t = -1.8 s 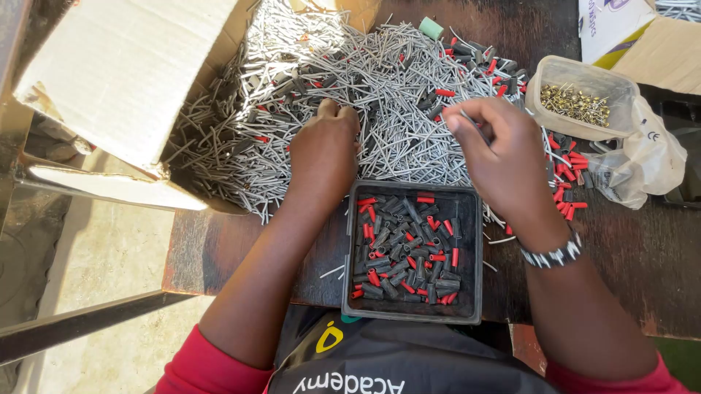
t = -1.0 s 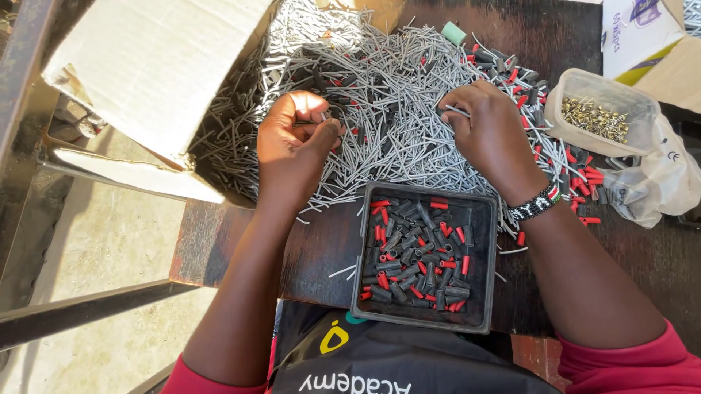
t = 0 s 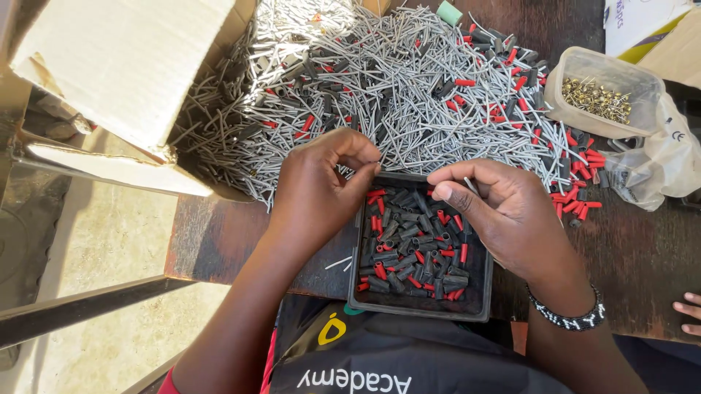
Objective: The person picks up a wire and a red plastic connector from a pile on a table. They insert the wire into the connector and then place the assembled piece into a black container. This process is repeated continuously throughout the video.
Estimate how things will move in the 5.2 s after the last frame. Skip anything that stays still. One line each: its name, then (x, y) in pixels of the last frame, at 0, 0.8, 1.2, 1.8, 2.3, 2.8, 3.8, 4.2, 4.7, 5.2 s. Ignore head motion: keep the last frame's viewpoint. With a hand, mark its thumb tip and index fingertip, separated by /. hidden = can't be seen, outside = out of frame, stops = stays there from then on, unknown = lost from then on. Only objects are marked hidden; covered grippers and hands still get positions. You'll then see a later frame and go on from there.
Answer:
short grey wire: (471, 186) (515, 167) (487, 136) (474, 135) (457, 168) (482, 160) (485, 182) (493, 172) (479, 151) (503, 181)
bunch of black plastic connectors: hidden hidden hidden hidden (445, 154) (469, 169) (477, 171) (478, 177) (458, 168) (492, 160)
left hand: (369, 167)/(376, 164) (323, 125)/(334, 105) (328, 106)/(331, 87) (346, 122)/(345, 97) (407, 126)/(396, 110) (373, 126)/(379, 103) (390, 108)/(375, 118) (383, 112)/(370, 118) (437, 147)/(438, 145) (389, 99)/(381, 94)
right hand: (439, 188)/(431, 182) (512, 127)/(490, 144) (466, 132)/(449, 135) (458, 117)/(443, 121) (445, 130)/(424, 135) (464, 149)/(452, 144) (479, 144)/(464, 150) (475, 152)/(466, 156) (452, 144)/(444, 137) (502, 142)/(486, 147)

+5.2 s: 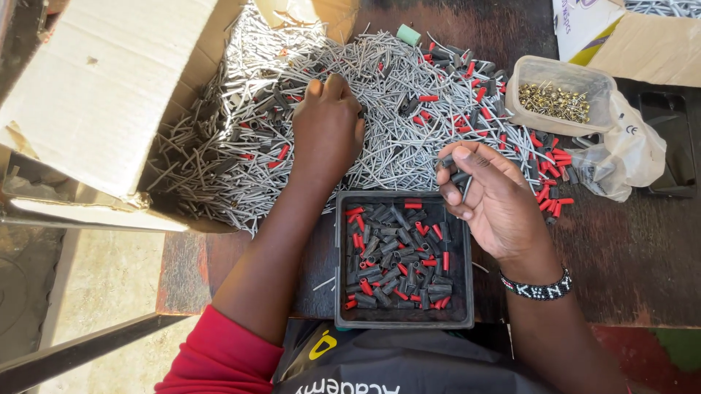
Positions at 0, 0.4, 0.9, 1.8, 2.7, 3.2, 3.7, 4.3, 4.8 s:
short grey wire: (467, 188) hidden hidden (462, 246) (466, 208) outside hidden hidden hidden
bunch of black plastic connectors: (453, 170) (444, 173) (436, 184) (473, 229) hidden hidden hidden hidden hidden
left hand: (358, 120)/(350, 115) (371, 131)/(372, 124) (425, 184)/(424, 166) (433, 241)/(420, 228) (437, 218)/(435, 207) (375, 266)/(370, 253) (378, 270)/(372, 265) (376, 246)/(377, 241) (390, 222)/(390, 213)
right hand: (460, 153)/(447, 158) (445, 151)/(434, 156) (440, 161)/(418, 163) (469, 207)/(447, 159) (462, 205)/(458, 210) outside (623, 30)/(612, 35) (449, 140)/(443, 127) (486, 116)/(486, 116)

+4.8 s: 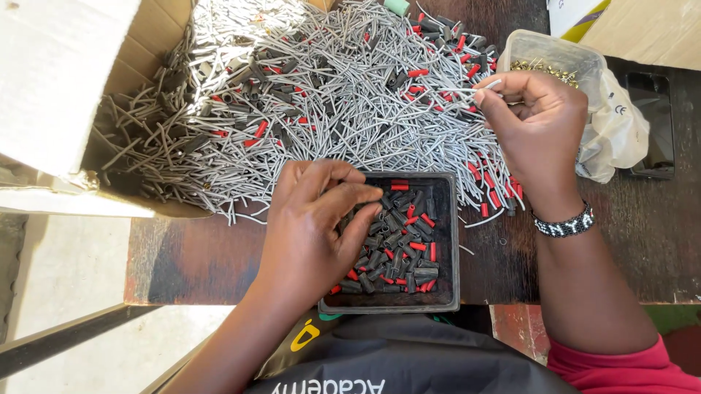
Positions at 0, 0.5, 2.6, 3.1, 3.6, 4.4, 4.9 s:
short grey wire: (473, 90) (455, 103) hidden hidden hidden hidden hidden
small bunch of grey wires: hidden hidden hidden hidden (431, 68) (439, 137) (446, 133)
left hand: (378, 202)/(378, 192) (430, 127)/(435, 97) (332, 153)/(334, 127) (320, 164)/(326, 147) (325, 169)/(330, 151) (314, 220)/(317, 199) (297, 232)/(301, 216)
right hand: (480, 89)/(479, 89) (450, 107)/(453, 99) outside (423, 64)/(423, 36) (437, 62)/(427, 64) (416, 145)/(428, 126) (433, 139)/(431, 130)

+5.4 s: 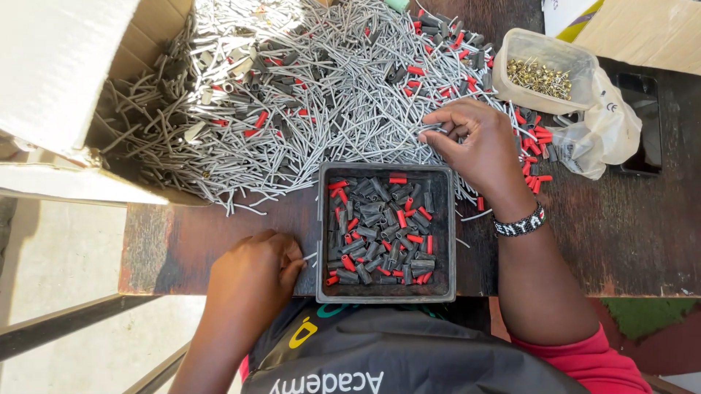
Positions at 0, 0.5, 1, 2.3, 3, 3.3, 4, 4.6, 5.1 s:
small bunch of grey wires: (432, 128) (441, 118) (464, 96) (466, 99) (512, 100) (506, 132) (496, 144) (469, 157) (519, 134)
short grey wire: (309, 257) (296, 246) (300, 232) (336, 199) (384, 172) (383, 184) (386, 195) (412, 159) hidden
left hand: (298, 270)/(291, 268) (288, 257)/(282, 268) (286, 249)/(288, 255) (328, 208)/(329, 206) (378, 176)/(374, 176) (377, 185)/(373, 187) (380, 197)/(377, 198) (406, 173)/(402, 168) (424, 185)/(426, 168)
right hand: (420, 134)/(422, 124) (432, 117)/(435, 115) (460, 96)/(465, 92) (475, 96)/(463, 103) (516, 96)/(505, 92) (510, 134)/(500, 131) (499, 142)/(489, 136) (479, 140)/(457, 135) (535, 111)/(517, 116)

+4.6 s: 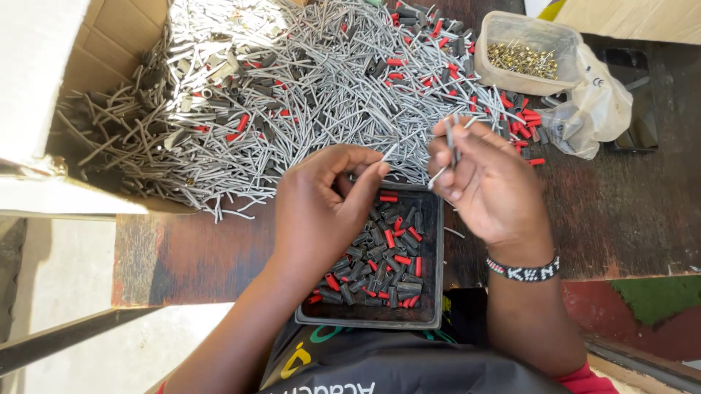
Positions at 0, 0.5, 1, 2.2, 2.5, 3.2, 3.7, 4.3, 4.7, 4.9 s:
black square plastic tray: (376, 256) (376, 256) (376, 256) (376, 256) (376, 256) (376, 256) (381, 266) (383, 268) (381, 259) (379, 253)
small bunch of grey wires: (450, 148) (502, 120) outside hidden hidden hidden hidden hidden hidden hidden
left hand: (384, 168)/(380, 163) (402, 179)/(404, 161) (367, 195)/(368, 178) unknown
right hand: (459, 130)/(437, 127) (516, 96)/(498, 102) outside (548, 13)/(542, 7) (547, 36)/(539, 34) (483, 167)/(475, 161) (457, 192)/(453, 187) (452, 195)/(452, 189) (455, 207)/(455, 201) (462, 215)/(464, 209)

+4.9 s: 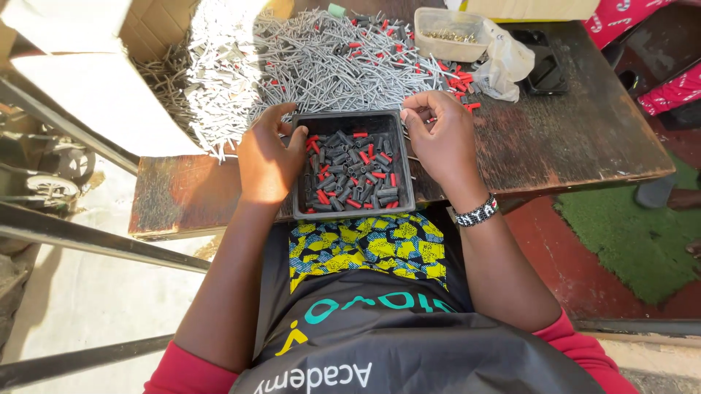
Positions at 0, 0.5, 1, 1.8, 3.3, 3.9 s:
left hand: (302, 131)/(294, 109) (308, 136)/(287, 115) (311, 88)/(301, 73) (314, 88)/(313, 86) (333, 58)/(338, 31) (335, 54)/(332, 54)
right hand: (407, 112)/(407, 107) (406, 114)/(407, 109) outside (353, 71)/(351, 43) (386, 20)/(388, 16) outside

